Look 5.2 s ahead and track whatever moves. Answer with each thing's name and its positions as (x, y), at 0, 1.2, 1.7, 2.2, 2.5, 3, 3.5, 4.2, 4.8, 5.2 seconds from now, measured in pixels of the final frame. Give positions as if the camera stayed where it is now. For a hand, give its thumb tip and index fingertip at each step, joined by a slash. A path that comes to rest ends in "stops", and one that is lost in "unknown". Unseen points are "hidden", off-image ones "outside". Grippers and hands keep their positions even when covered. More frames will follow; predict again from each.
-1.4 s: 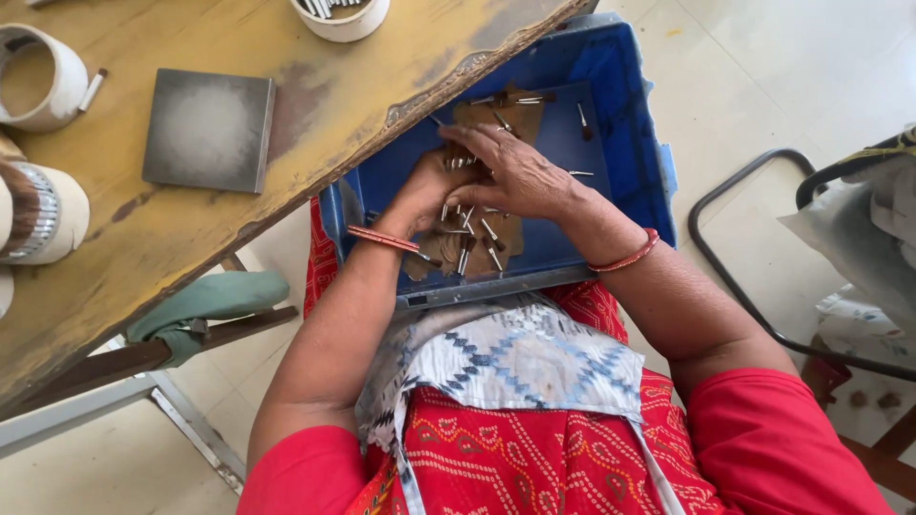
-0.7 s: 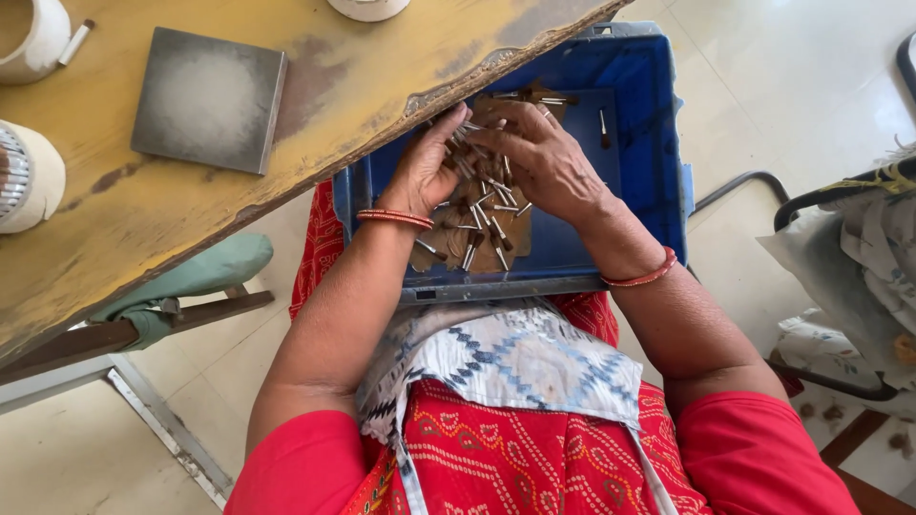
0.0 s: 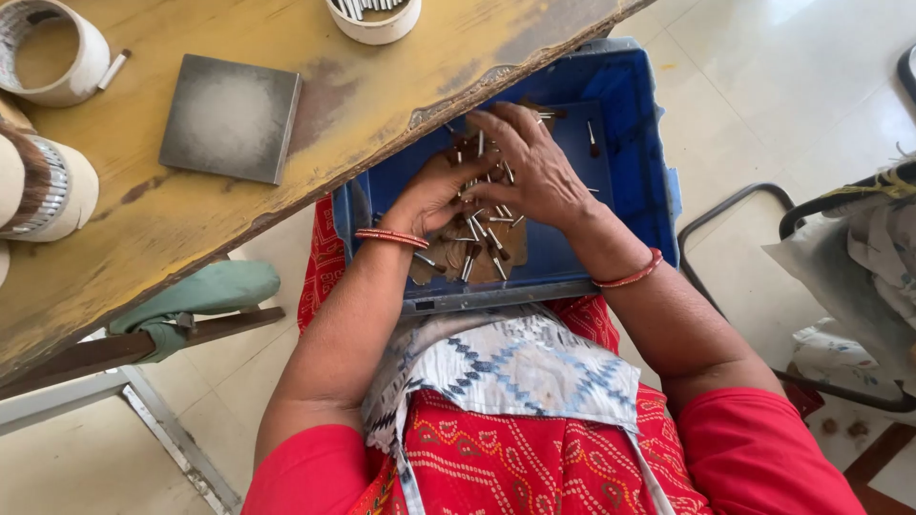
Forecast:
bunch of small brush heads with metal ferrules: (469, 160) (462, 157) (467, 154) (465, 147) (465, 143) (481, 161) (474, 170) (444, 159) (455, 167) (453, 180)
left hand: (487, 155)/(493, 149) (479, 147)/(482, 144) (489, 162)/(493, 156) (476, 155)/(482, 149) (485, 153)/(491, 140) (498, 164)/(501, 152) (501, 170)/(499, 159) (439, 139)/(448, 132) (479, 168)/(479, 146) (483, 180)/(482, 157)
right hand: (468, 195)/(471, 124) (482, 160)/(483, 148) (464, 194)/(448, 144) (472, 171)/(461, 155) (478, 156)/(474, 142) (489, 130)/(484, 125) (487, 143)/(481, 135) (465, 194)/(448, 184) (461, 206)/(454, 128) (459, 216)/(437, 148)

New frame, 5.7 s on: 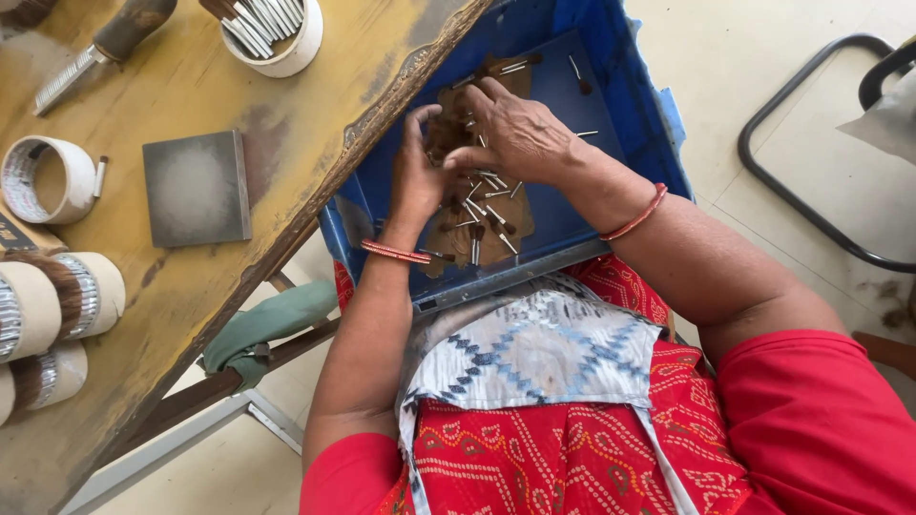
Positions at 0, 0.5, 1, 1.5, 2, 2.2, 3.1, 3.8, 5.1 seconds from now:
bunch of small brush heads with metal ferrules: (452, 134) (488, 103) outside (289, 16) (289, 16) hidden hidden hidden hidden
left hand: (469, 154)/(441, 108) (491, 187)/(492, 186) (509, 214)/(502, 200) (486, 196)/(471, 193) (433, 153)/(445, 137) (429, 149)/(441, 121) (475, 142)/(468, 128) (434, 117)/(447, 117) (437, 120)/(452, 114)
right hand: (451, 173)/(464, 100) (470, 52)/(502, 82) outside (252, 55)/(291, 47) (526, 87)/(529, 89) (512, 126)/(523, 112) (485, 136)/(481, 134) (481, 122)/(482, 114) (502, 135)/(495, 119)

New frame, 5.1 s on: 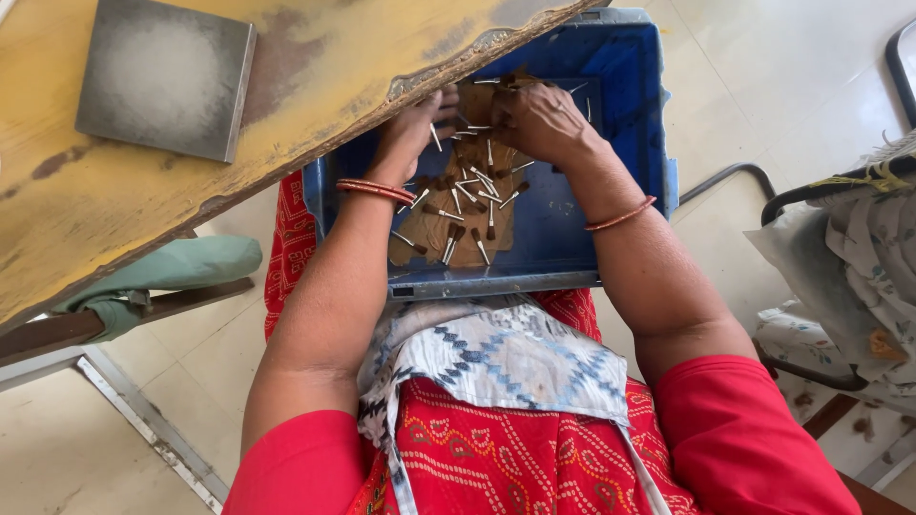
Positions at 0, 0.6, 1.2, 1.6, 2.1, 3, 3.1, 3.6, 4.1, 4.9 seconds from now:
bunch of small brush heads with metal ferrules: (434, 126) hidden hidden (440, 123) (442, 124) (440, 121) (434, 113) (454, 145) (461, 130) (447, 133)
left hand: (439, 95)/(454, 95) (425, 91)/(438, 91) (416, 99)/(430, 101) (452, 121)/(455, 113) (455, 120)/(454, 115) (456, 130)/(450, 113) (452, 123)/(440, 103) (472, 149)/(471, 143) (474, 134)/(473, 121) (460, 120)/(444, 109)
right hand: (501, 130)/(498, 112) (490, 135)/(488, 129) (473, 112)/(468, 101) (501, 103)/(486, 87) (478, 116)/(472, 105) (519, 110)/(507, 93) (533, 126)/(534, 117) (509, 124)/(501, 106) (500, 115)/(501, 108) (517, 152)/(519, 136)

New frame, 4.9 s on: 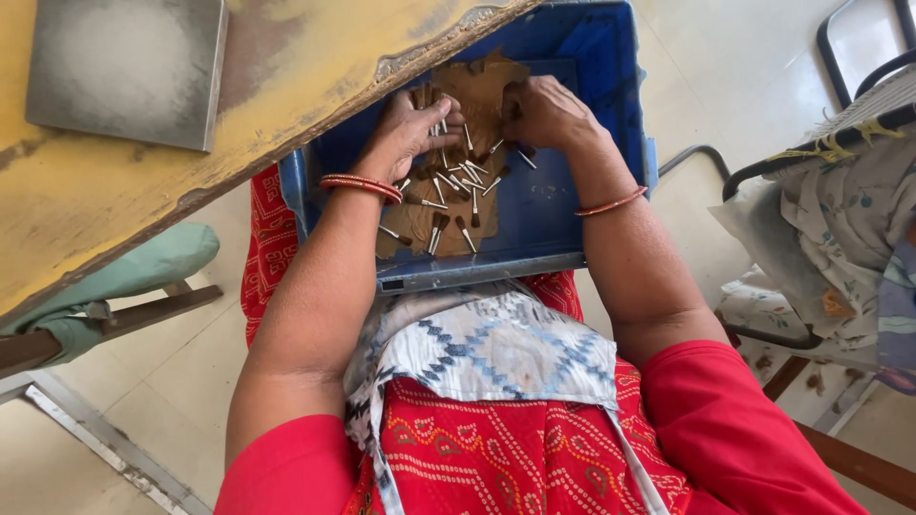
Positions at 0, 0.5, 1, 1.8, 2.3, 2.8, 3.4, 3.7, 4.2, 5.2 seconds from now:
bunch of small brush heads with metal ferrules: (434, 114) (434, 114) (427, 103) (430, 111) (420, 103) (420, 107) (445, 123) (416, 107) (415, 94) (416, 113)
left hand: (447, 100)/(429, 90) (447, 93)/(451, 99) (431, 75)/(440, 83) (447, 96)/(443, 86) (428, 88)/(431, 84) (426, 82)/(432, 84) (468, 118)/(462, 102) (424, 88)/(423, 95) (425, 102)/(426, 90) (434, 113)/(429, 98)
right hand: (506, 132)/(507, 115) (489, 126)/(494, 112) (493, 146)/(487, 135) (474, 130)/(482, 118) (472, 124)/(459, 112) (460, 164)/(468, 149) (469, 105)/(464, 99) (461, 127)/(452, 118) (451, 148)/(452, 123) (464, 124)/(467, 109)

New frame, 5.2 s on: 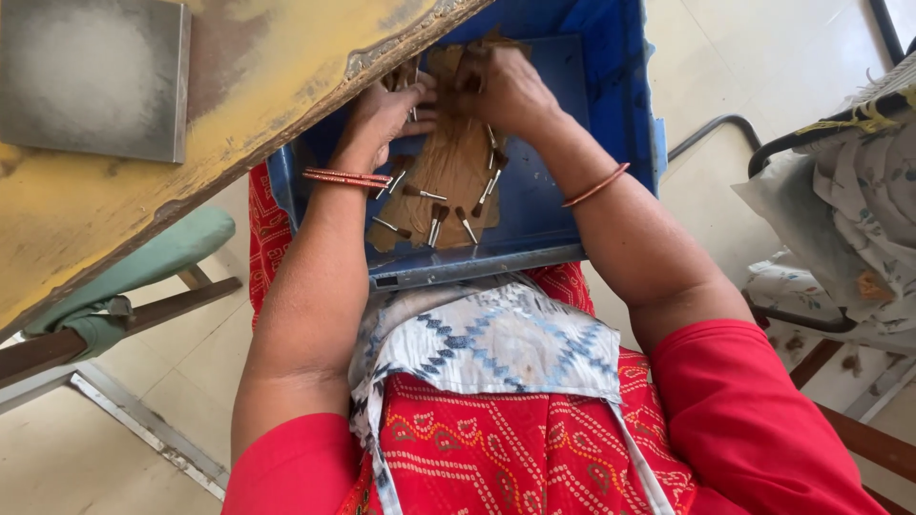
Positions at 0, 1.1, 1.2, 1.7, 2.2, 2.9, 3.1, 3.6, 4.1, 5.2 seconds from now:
bunch of small brush heads with metal ferrules: (409, 86) (453, 104) (447, 101) (429, 100) (428, 90) (441, 95) (440, 90) (453, 75) outside hidden
left hand: (427, 85)/(423, 69) (472, 121)/(473, 100) (464, 119)/(465, 98) (450, 107)/(433, 74) (446, 91)/(416, 62) (462, 101)/(445, 72) (468, 97)/(475, 63) (476, 91)/(479, 61) (502, 159)/(506, 144) (357, 61)/(358, 49)
right hand: (459, 96)/(462, 78) (490, 89)/(490, 85) (523, 59)/(516, 53) (466, 96)/(465, 81) (500, 140)/(494, 126) (483, 110)/(486, 109) (451, 85)/(461, 43) (426, 118)/(417, 34) outside (328, 45)/(355, 27)

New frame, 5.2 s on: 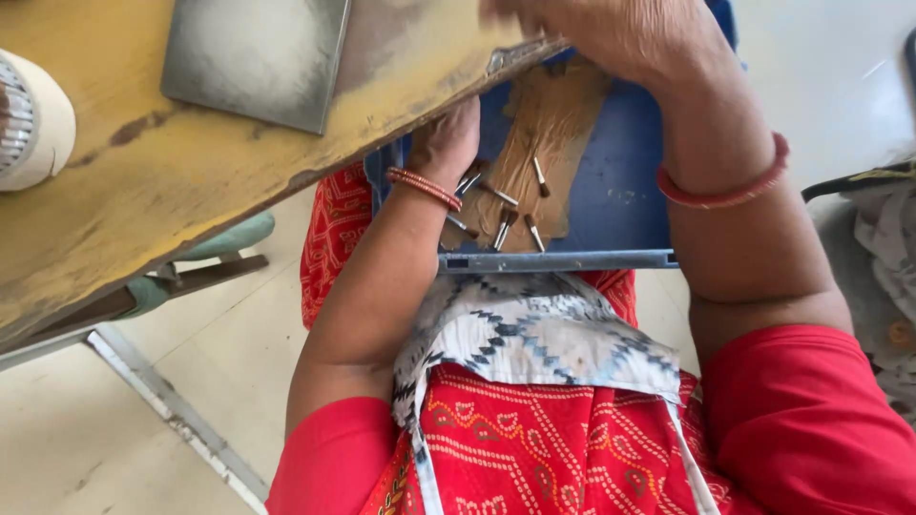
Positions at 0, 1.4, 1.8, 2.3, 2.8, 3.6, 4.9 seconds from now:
small bunch of brown-bristled brush heads: hidden (519, 107) (473, 93) (465, 86) (491, 103) hidden (508, 138)
left hand: (466, 92)/(467, 82) (503, 126)/(496, 93) (458, 105)/(456, 95) (460, 97)/(456, 95) (483, 116)/(487, 126) (434, 93)/(432, 84) (517, 154)/(509, 144)
right hand: (498, 95)/(514, 78) (530, 114)/(525, 109) (495, 131)/(488, 120) (491, 145)/(480, 137) (513, 124)/(513, 111) (456, 163)/(462, 133) (520, 138)/(523, 122)

